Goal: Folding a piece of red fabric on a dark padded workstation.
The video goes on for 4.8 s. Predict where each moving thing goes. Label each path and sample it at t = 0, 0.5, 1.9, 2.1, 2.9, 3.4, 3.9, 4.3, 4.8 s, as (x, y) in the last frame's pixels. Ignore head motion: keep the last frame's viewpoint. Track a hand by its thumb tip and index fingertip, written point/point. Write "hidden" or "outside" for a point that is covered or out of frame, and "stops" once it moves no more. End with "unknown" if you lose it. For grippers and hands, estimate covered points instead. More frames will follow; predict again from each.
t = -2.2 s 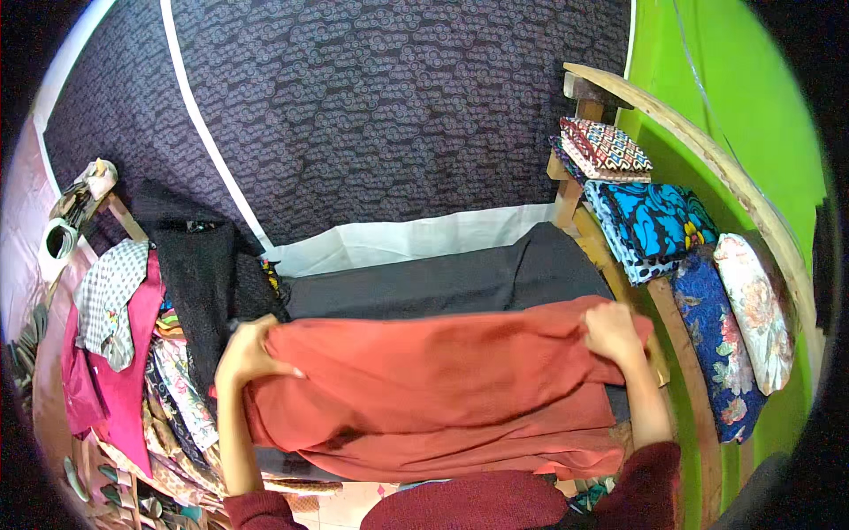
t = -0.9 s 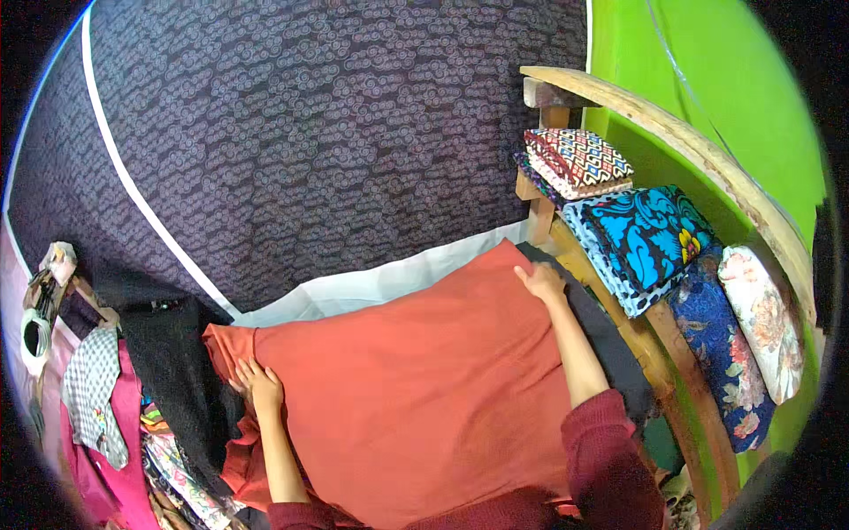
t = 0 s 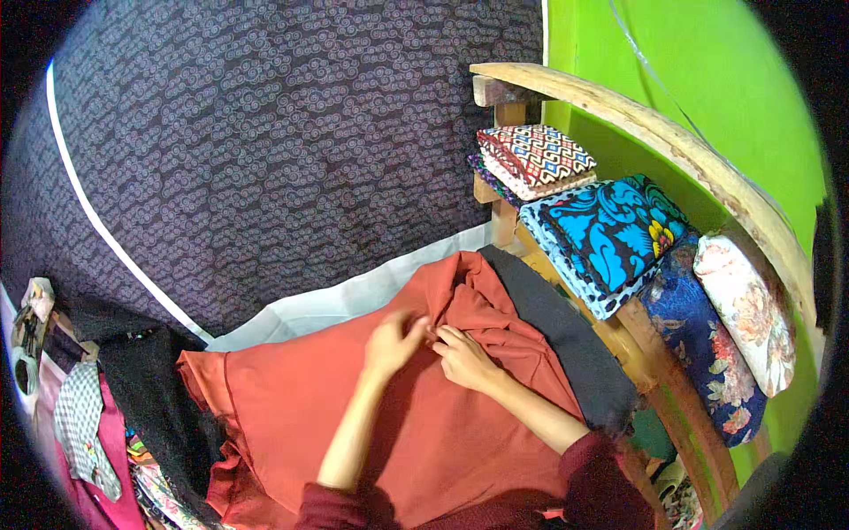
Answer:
red fabric: (398, 411) (383, 390) (408, 398) (405, 399) (418, 440) (384, 451) (385, 454) (384, 458) (386, 467)
left hand: (419, 321)/(407, 312) (455, 289)/(442, 292) (530, 350)/(533, 316) (517, 357)/(511, 322) outside/(371, 516) outside/(292, 521) (288, 454)/(278, 445) (302, 478)/(305, 451) (251, 473)/(263, 462)
right hand: (449, 355)/(435, 343) (485, 277)/(490, 257) (566, 388)/(571, 386) (563, 404)/(572, 404) (589, 475)/(594, 454) (595, 481)/(598, 460) (636, 464)/(631, 444) (645, 445)/(637, 430) (660, 424)/(654, 403)

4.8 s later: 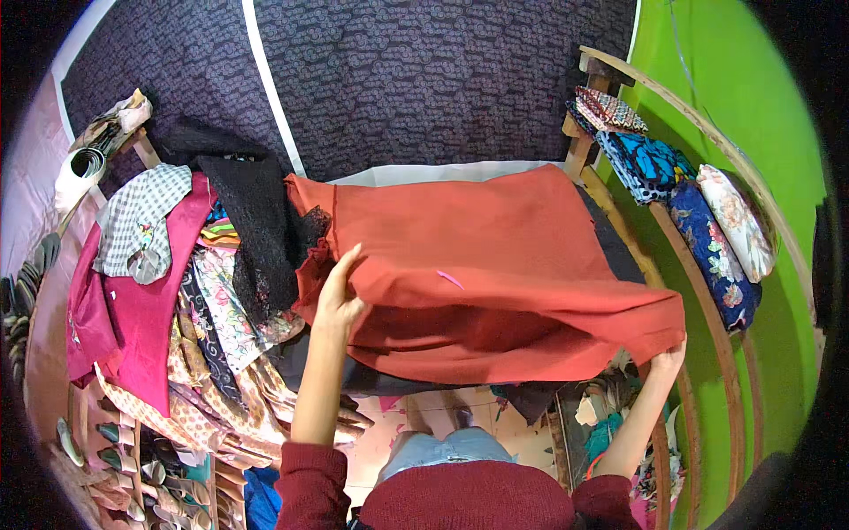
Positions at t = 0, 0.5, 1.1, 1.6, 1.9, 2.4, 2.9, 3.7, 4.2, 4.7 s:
red fabric: (478, 272) (470, 282) (460, 283) (464, 291) (469, 301) (463, 299) (466, 306) (487, 335) (481, 301) (467, 298)
left hand: (356, 252)/(365, 251) (368, 333)/(375, 304) (366, 370)/(358, 336) (381, 416)/(381, 374) (387, 355)/(386, 335) (380, 416)/(377, 424) (390, 414)/(390, 412) (370, 473)/(364, 462) (340, 402)/(332, 395) (322, 311)/(317, 313)
right hand: (671, 325)/(668, 310) (606, 378)/(614, 363) (587, 401)/(591, 387) (598, 416)/(600, 394) (602, 397)/(610, 380) (575, 420)/(575, 417) (584, 393)/(590, 387) (647, 392)/(642, 376) (587, 402)/(603, 385) (406, 399)/(399, 356)

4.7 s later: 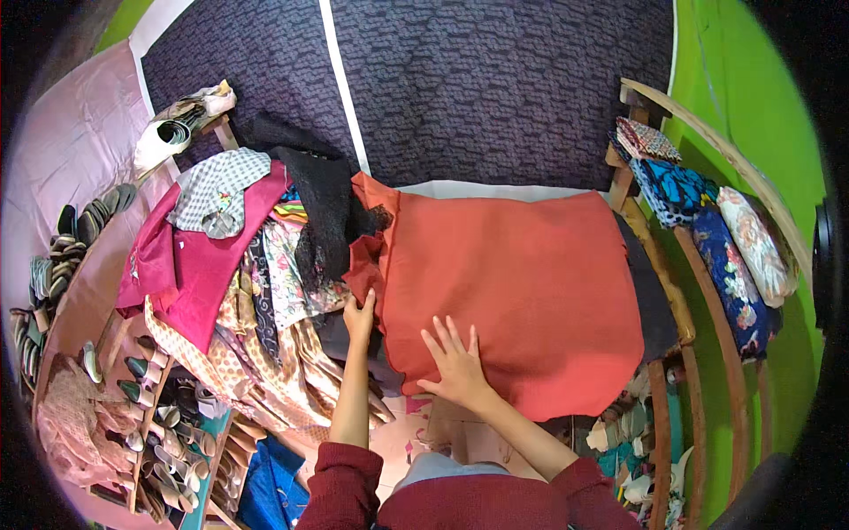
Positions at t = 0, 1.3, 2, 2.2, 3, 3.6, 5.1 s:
red fabric: (501, 302) (493, 299) (497, 294) (491, 294) (490, 294) (479, 294) (469, 290)
left hand: (369, 292)/(364, 294) (394, 255)/(415, 258) (378, 274)/(370, 270) (365, 265)/(380, 256) (358, 280)/(345, 284) (349, 316)/(347, 306) (394, 318)/(391, 319)
right hand: (427, 377)/(427, 335) (509, 316)/(493, 324) (529, 308)/(507, 302) (524, 311)/(501, 306) (508, 315)/(487, 314) (471, 327)/(467, 309) (437, 210)/(446, 190)

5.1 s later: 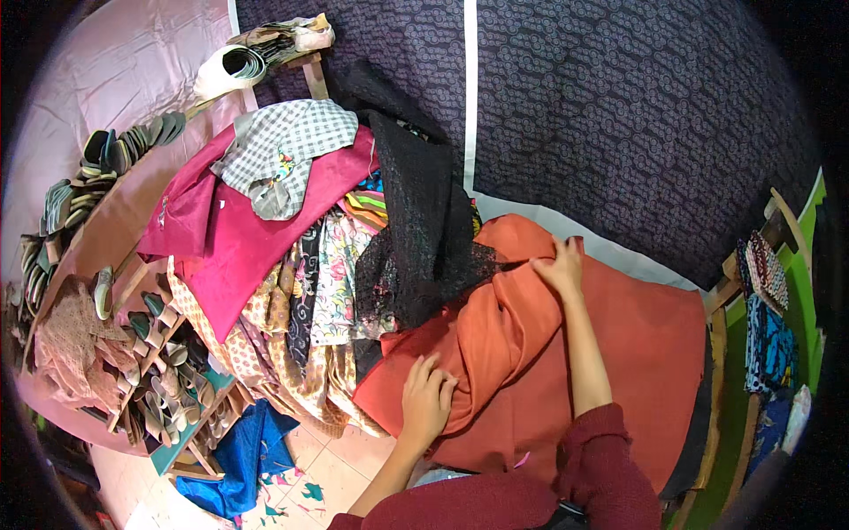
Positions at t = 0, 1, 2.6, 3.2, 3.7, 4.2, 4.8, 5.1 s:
red fabric: (537, 355) (504, 342) (528, 347) (535, 345) (556, 351) (536, 358) (539, 353) (523, 363)
left hand: (451, 380)/(447, 378) (330, 461)/(319, 444) (393, 426)/(367, 387) (389, 418)/(387, 404) (437, 439)/(431, 419) (321, 386)/(316, 385) (374, 411)/(356, 384) (377, 420)/(382, 412)
right hand: (540, 256)/(558, 235) (500, 148)/(516, 132) (490, 238)/(494, 228) (567, 231)/(564, 228) (541, 259)/(564, 242) (521, 197)/(517, 189) (515, 237)/(513, 233) (483, 246)/(500, 241)

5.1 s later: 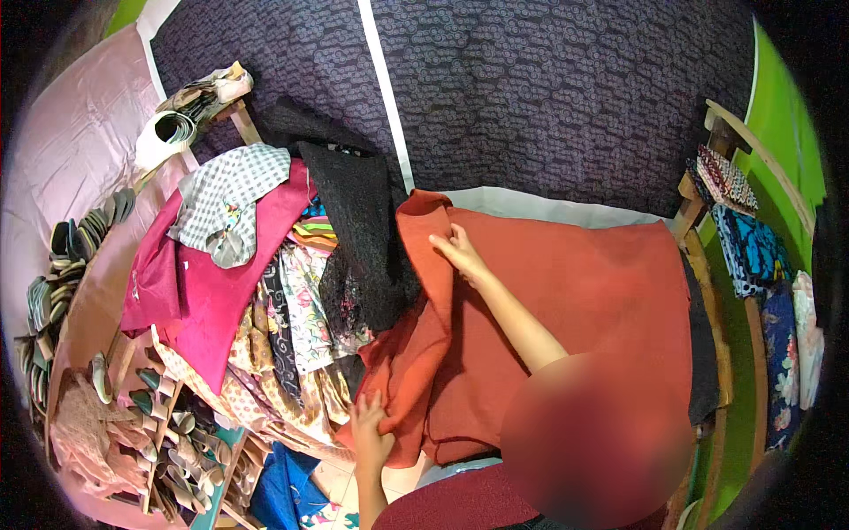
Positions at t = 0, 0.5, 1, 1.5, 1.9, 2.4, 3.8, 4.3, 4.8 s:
red fabric: (504, 338) (546, 342) (539, 347) (554, 357) (544, 367) (545, 374) (530, 336) (510, 322) (529, 330)
left hand: (382, 431)/(384, 422) (470, 455)/(466, 419) (415, 410)/(396, 384) (469, 483)/(472, 470) (519, 510)/(522, 496) (416, 431)/(399, 423) (429, 368)/(421, 349) (401, 398)/(378, 388) (431, 406)/(426, 399)
right hand: (434, 238)/(450, 230) (518, 244)/(512, 236) (528, 362)/(545, 337) (567, 397)/(570, 392) (580, 419)/(597, 404) (595, 441)/(597, 429) (490, 237)/(491, 228) (522, 170)/(521, 168) (531, 175)/(522, 176)

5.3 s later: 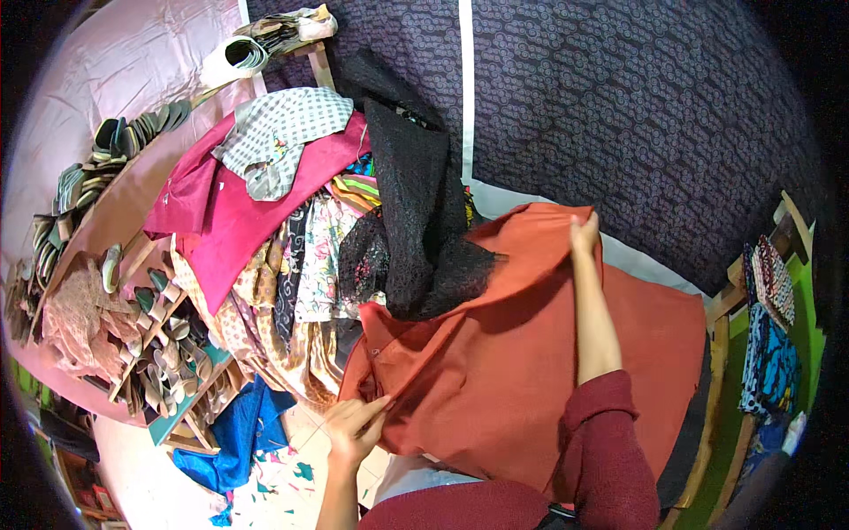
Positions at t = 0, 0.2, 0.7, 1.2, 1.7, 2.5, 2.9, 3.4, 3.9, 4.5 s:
red fabric: (531, 360) (539, 359) (552, 358) (562, 363) (562, 364) (577, 379) (628, 382) (624, 396) (616, 418) (610, 438)
left hand: (384, 414)/(388, 401) (403, 451)/(417, 435) (408, 472)/(416, 458) (388, 391)/(373, 375) (450, 441)/(476, 424) (429, 456)/(448, 422) (563, 507)/(611, 489) (563, 525)/(595, 498) (501, 483)/(521, 424) (489, 475)/(490, 451)
right hand: (567, 212)/(590, 204) (589, 211)/(609, 202) (628, 230)/(639, 223) (630, 248)/(636, 239) (542, 250)/(562, 260) (593, 270)/(610, 238) (668, 297)/(679, 275) (644, 438)/(658, 418) (597, 499)/(632, 492) (633, 523)/(635, 511)

